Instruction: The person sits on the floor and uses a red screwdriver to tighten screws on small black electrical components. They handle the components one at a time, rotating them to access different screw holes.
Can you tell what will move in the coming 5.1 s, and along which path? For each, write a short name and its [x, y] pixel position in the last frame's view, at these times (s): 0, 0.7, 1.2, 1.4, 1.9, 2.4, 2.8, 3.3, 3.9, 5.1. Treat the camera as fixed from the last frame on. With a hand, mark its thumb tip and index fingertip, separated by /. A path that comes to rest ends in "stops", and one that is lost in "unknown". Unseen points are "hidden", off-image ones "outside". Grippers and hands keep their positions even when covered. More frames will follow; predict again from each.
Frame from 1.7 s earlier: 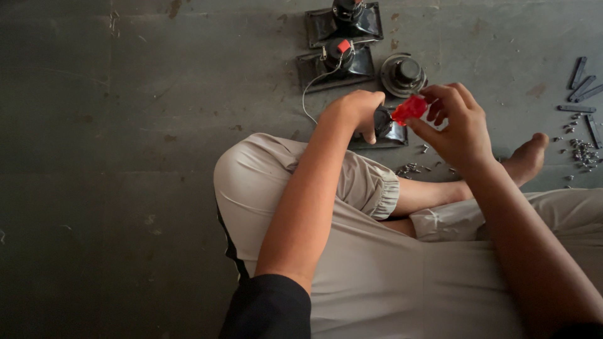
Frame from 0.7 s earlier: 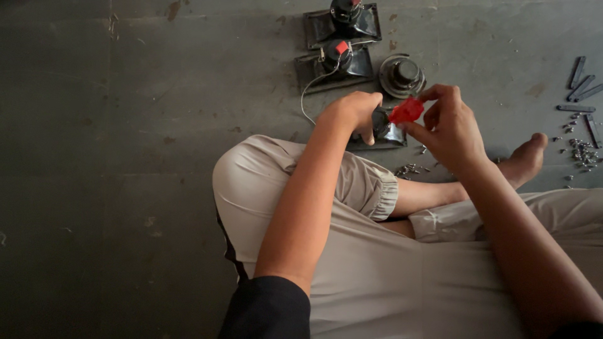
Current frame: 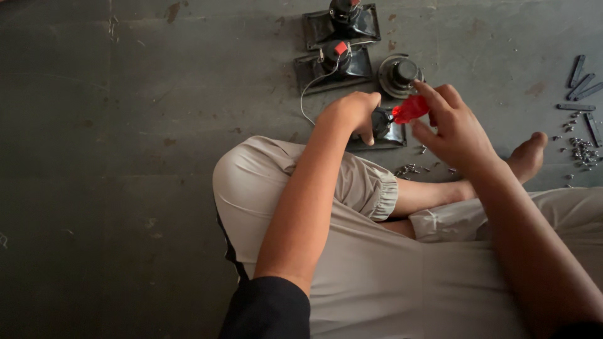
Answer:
red-handled screwdriver: [409, 110] [407, 117] [408, 113] [404, 112] [402, 106] [389, 113] [394, 111] [400, 113] [402, 112] [406, 109]
left hand: [366, 146]/[372, 108] [366, 145]/[373, 109] [369, 144]/[373, 108] [387, 126]/[398, 83] [412, 121]/[401, 95] [390, 118]/[402, 97] [391, 117]/[410, 100] [397, 110]/[413, 99] [399, 112]/[419, 97] [409, 116]/[406, 101]
right hand: [412, 126]/[416, 83] [401, 133]/[408, 97] [403, 126]/[418, 88] [398, 126]/[421, 93] [389, 124]/[407, 100] [421, 106]/[448, 79] [425, 98]/[440, 82] [412, 105]/[417, 90] [403, 123]/[409, 92] [403, 126]/[411, 98]

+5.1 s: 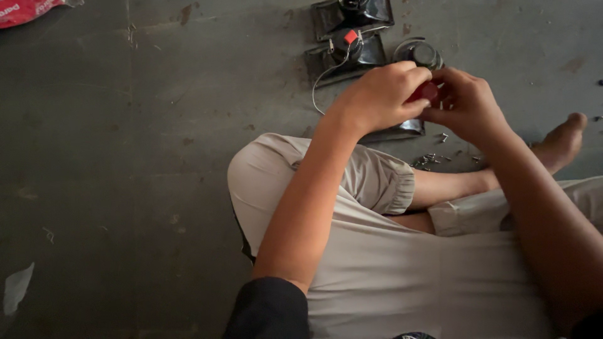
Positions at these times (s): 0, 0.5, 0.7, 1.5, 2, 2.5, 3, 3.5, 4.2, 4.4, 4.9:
left hand: [425, 102]/[422, 85] [419, 104]/[426, 80] [420, 108]/[412, 86] [421, 101]/[440, 70] [432, 103]/[422, 79] [437, 108]/[422, 83] [415, 98]/[432, 75] [425, 100]/[413, 83] [423, 97]/[435, 81] [421, 96]/[432, 75] [421, 107]/[414, 80]
right hand: [421, 113]/[429, 82] [424, 115]/[421, 83] [421, 118]/[422, 87] [426, 114]/[429, 80] [414, 114]/[422, 89] [417, 112]/[427, 89] [424, 111]/[420, 89] stops

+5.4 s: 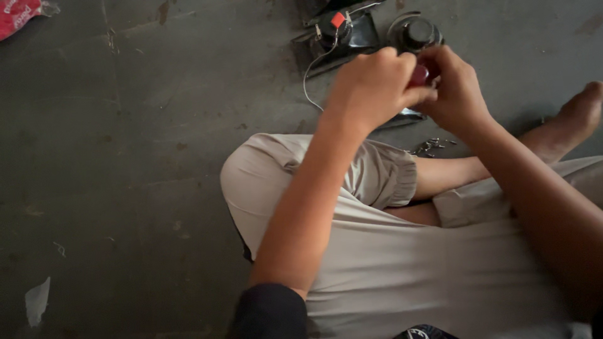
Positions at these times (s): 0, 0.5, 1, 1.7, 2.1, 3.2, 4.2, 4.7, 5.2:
red-handled screwdriver: [418, 75] [422, 72] [419, 79] [417, 85] [426, 78] hidden [417, 87] [512, 60] [484, 87]
black rectangular horn tweeter: [403, 116] [403, 116] [403, 116] [403, 116] [403, 116] [403, 116] [403, 116] [395, 109] [375, 121]
left hand: [430, 95]/[404, 71] [424, 79]/[414, 62] [431, 67]/[416, 59] [412, 77]/[410, 77] [417, 78]/[418, 75] [426, 75]/[422, 50] [414, 92]/[426, 61] [409, 118]/[378, 84] [380, 97]/[392, 92]
right hand: [405, 97]/[422, 61] [434, 85]/[430, 39] [441, 73]/[438, 37] [426, 79]/[421, 54] [420, 86]/[427, 67] [415, 91]/[421, 60] [409, 102]/[411, 77] [513, 24]/[534, 25] [481, 86]/[497, 69]

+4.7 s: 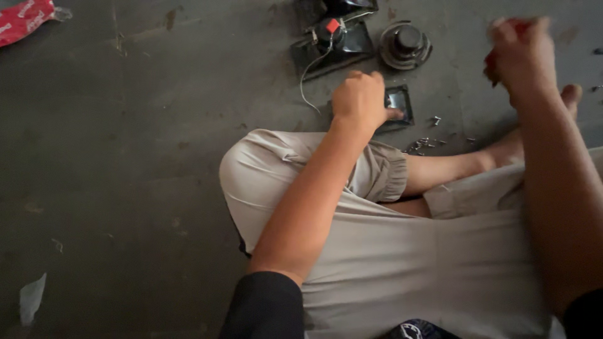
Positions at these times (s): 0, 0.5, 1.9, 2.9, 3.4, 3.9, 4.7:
red-handled screwdriver: [494, 62] [470, 89] hidden [482, 100] [482, 100] [482, 100] [473, 93]
black rectangular horn tweeter: [386, 106] [368, 117] [385, 93] [375, 98] [374, 97] [375, 96] [379, 94]
left hand: [400, 116]/[371, 84] [372, 95]/[383, 91] [374, 108]/[387, 62] [376, 80]/[369, 43] [380, 80]/[373, 47] [386, 79]/[377, 52] [387, 92]/[389, 55]
right hand: [494, 29]/[514, 31] [468, 89]/[482, 73] [442, 111]/[438, 106] [406, 101]/[413, 88] [401, 103]/[401, 95] [402, 102]/[403, 93] [471, 105]/[483, 81]

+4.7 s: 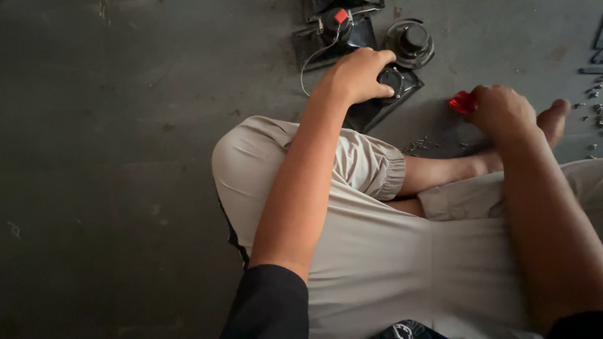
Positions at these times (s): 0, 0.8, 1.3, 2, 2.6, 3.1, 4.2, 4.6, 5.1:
red-handled screwdriver: [464, 103] [427, 74] [426, 73] [417, 76] [406, 73] [413, 71] [413, 75] [415, 74] [417, 67]
left hand: [388, 94]/[393, 58] [377, 101]/[394, 67] [378, 100]/[391, 68] [402, 82]/[417, 42] [411, 85]/[411, 57] [413, 84]/[415, 54] [414, 80]/[426, 59] [414, 91]/[406, 65] [415, 75]/[416, 54]
right hand: [461, 114]/[473, 93] [413, 90]/[430, 52] [411, 89]/[430, 50] [407, 91]/[417, 52] [403, 99]/[414, 63] [409, 89]/[418, 61] [411, 99]/[411, 68] [408, 96]/[418, 67] [408, 95]/[417, 69]

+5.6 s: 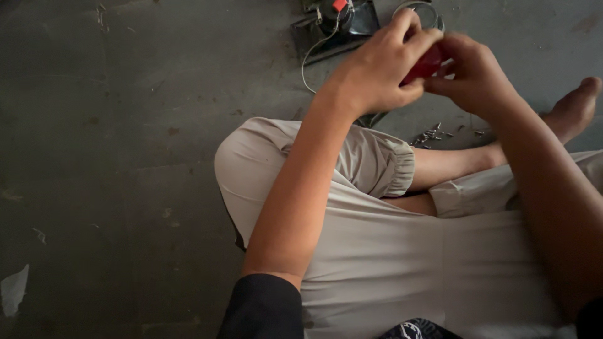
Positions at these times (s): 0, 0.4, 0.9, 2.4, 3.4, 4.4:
left hand: [421, 78]/[434, 33] [419, 68]/[410, 56] [423, 72]/[428, 45] [435, 88]/[422, 35] [419, 76]/[405, 60] [432, 83]/[407, 63]
right hand: [420, 83]/[425, 50] [416, 86]/[427, 44] [419, 86]/[422, 59] [411, 94]/[419, 57] [410, 84]/[423, 58] [411, 86]/[425, 55]

